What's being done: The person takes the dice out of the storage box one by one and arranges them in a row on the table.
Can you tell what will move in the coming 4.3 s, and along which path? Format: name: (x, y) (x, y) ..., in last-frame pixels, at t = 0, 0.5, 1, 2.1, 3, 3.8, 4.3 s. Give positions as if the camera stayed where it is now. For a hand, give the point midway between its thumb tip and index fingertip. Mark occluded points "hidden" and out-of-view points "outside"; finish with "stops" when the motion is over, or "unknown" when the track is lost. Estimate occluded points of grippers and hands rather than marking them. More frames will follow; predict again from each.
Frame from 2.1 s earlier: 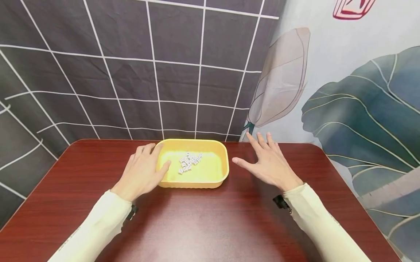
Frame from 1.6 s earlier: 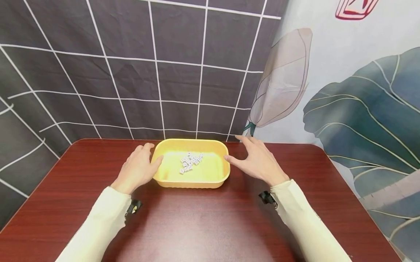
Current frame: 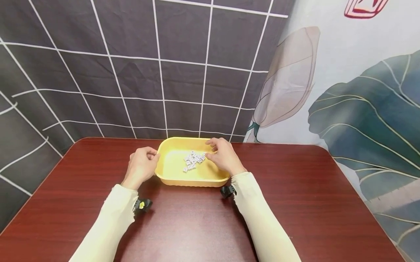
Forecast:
small white die: (204, 155) (204, 155) (204, 156) (208, 154) (222, 147) (239, 145) (245, 152)
right hand: (209, 150) (210, 152) (208, 158) (210, 158) (224, 149) (242, 148) (248, 154)

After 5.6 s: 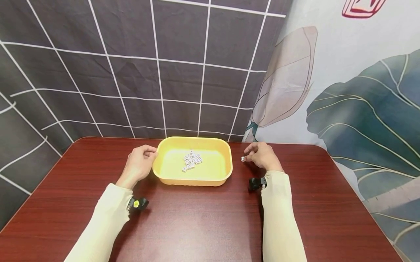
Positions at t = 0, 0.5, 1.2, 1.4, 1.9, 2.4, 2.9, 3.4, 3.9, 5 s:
small white die: hidden hidden hidden hidden hidden (201, 160) (201, 160) (201, 161) (202, 158) (218, 148)
right hand: (248, 157) (244, 149) (233, 145) (229, 146) (217, 147) (206, 153) (203, 161) (204, 164) (205, 161) (222, 151)

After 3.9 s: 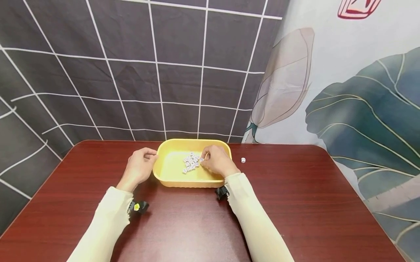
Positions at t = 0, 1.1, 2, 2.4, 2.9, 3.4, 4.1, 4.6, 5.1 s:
small white die: (202, 159) (218, 149) (234, 147) (241, 148) (246, 151) (250, 156) (249, 160) stops
right hand: (205, 162) (222, 152) (236, 150) (244, 151) (249, 153) (254, 159) (253, 163) (252, 161) (250, 154)

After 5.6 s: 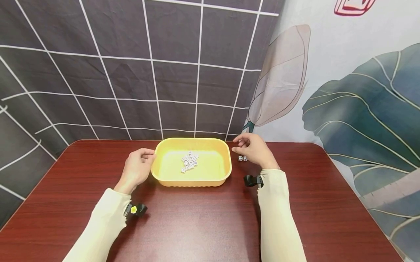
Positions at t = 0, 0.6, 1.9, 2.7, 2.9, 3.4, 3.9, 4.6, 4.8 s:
small white die: hidden hidden (195, 162) (196, 162) (197, 161) (199, 157) (203, 153) (218, 147) (222, 147)
right hand: (237, 146) (220, 148) (199, 163) (199, 166) (199, 164) (202, 160) (206, 156) (222, 151) (226, 151)

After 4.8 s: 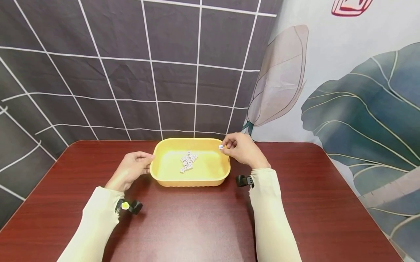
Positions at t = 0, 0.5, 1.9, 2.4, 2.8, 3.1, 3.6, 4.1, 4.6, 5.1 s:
small white die: (221, 147) (231, 145) (250, 154) (249, 158) stops
right hand: (225, 151) (235, 149) (255, 157) (254, 161) (252, 161) (253, 158) (249, 152) (238, 147) (225, 145) (215, 146)

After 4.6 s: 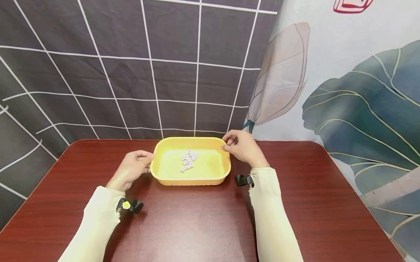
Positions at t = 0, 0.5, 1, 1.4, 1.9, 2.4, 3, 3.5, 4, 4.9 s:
small white die: hidden hidden (195, 155) (195, 155) (195, 155) (197, 159) (199, 156) (203, 153) (209, 149) (224, 146)
right hand: (226, 144) (215, 145) (203, 152) (199, 156) (200, 159) (201, 161) (203, 159) (205, 155) (212, 152) (227, 148)

